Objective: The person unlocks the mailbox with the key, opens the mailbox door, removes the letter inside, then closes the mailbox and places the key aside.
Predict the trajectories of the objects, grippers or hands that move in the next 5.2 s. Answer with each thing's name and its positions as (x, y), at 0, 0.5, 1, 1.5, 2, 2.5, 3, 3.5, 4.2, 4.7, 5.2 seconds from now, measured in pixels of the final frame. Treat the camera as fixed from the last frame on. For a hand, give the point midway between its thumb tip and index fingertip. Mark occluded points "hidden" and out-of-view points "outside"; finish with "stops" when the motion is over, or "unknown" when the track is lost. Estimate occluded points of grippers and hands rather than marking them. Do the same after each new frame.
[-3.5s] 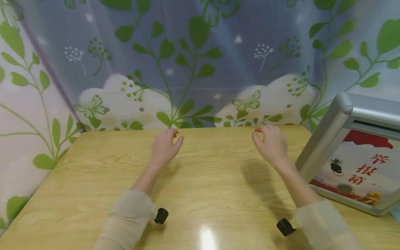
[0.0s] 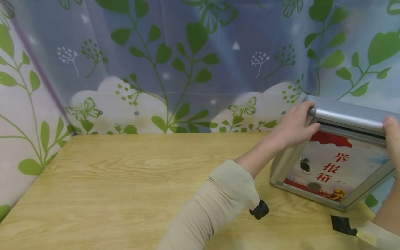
silver mailbox with printed door: (338, 156) (332, 155) (326, 153) (317, 150) (308, 147) (294, 143) (286, 140) (286, 141) (273, 138) (259, 136) (250, 135)
left hand: (311, 114) (305, 113) (299, 111) (291, 108) (282, 105) (268, 102) (260, 101) (260, 100) (246, 99) (232, 98) (223, 98)

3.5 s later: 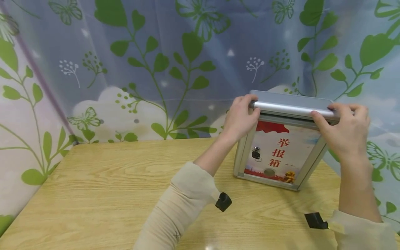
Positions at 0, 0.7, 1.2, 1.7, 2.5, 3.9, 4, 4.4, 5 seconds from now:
silver mailbox with printed door: (282, 143) (268, 141) (255, 139) (246, 138) (233, 137) (211, 138) stops
left hand: (255, 104) (241, 103) (228, 103) (218, 103) (205, 103) (180, 107) stops
right hand: (317, 110) (300, 109) (284, 108) (275, 108) (260, 109) (239, 108) stops

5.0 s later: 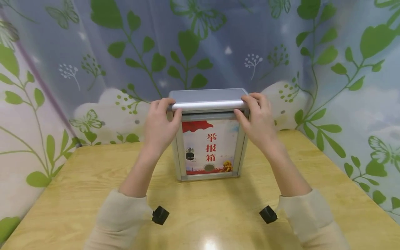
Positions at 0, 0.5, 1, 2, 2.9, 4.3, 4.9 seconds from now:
left hand: (180, 108) (181, 109) (182, 109) (181, 110) (182, 105) (190, 101) (190, 102)
right hand: (237, 106) (237, 106) (237, 106) (237, 106) (238, 104) (189, 154) (190, 156)

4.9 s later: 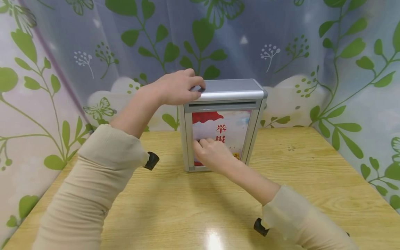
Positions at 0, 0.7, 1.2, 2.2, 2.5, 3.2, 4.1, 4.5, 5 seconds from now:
black-headed keys on a ring: (199, 146) (200, 146) (200, 146) (204, 155) (213, 164) (233, 178) (260, 188) (267, 189) (269, 190)
left hand: (202, 94) (202, 95) (202, 94) (202, 94) (203, 94) (202, 93) (221, 127) (217, 126) (204, 124)
right hand: (199, 149) (196, 145) (196, 145) (202, 155) (210, 163) (231, 177) (251, 179) (255, 177) (259, 178)

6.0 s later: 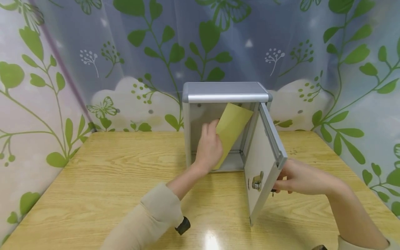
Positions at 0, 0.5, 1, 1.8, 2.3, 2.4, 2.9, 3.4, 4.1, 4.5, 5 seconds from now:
black-headed keys on a ring: (274, 191) (274, 192) (275, 192) (274, 193) (273, 193) (273, 193) (271, 193) (268, 192) (268, 191) (264, 190) (234, 182)
yellow envelope: (229, 132) (231, 143) (207, 178) (206, 193) (207, 195) stops
left hand: (216, 128) (222, 145) (216, 171) (217, 202) (218, 205) (219, 204) (213, 177) (197, 129) (204, 102) (205, 102) (202, 97)
right hand: (264, 179) (265, 179) (265, 180) (265, 182) (265, 183) (266, 183) (263, 184) (262, 183) (261, 182) (256, 181) (229, 176)

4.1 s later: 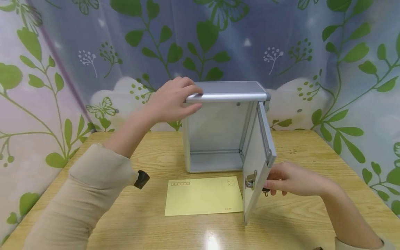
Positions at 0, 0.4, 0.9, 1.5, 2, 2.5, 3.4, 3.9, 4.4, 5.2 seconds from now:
black-headed keys on a ring: (266, 190) (262, 190) (232, 182) (211, 165) (206, 158) (203, 151) (201, 146) (201, 147) (199, 149) (200, 146)
right hand: (259, 181) (254, 180) (227, 176) (208, 164) (205, 158) (201, 153) stops

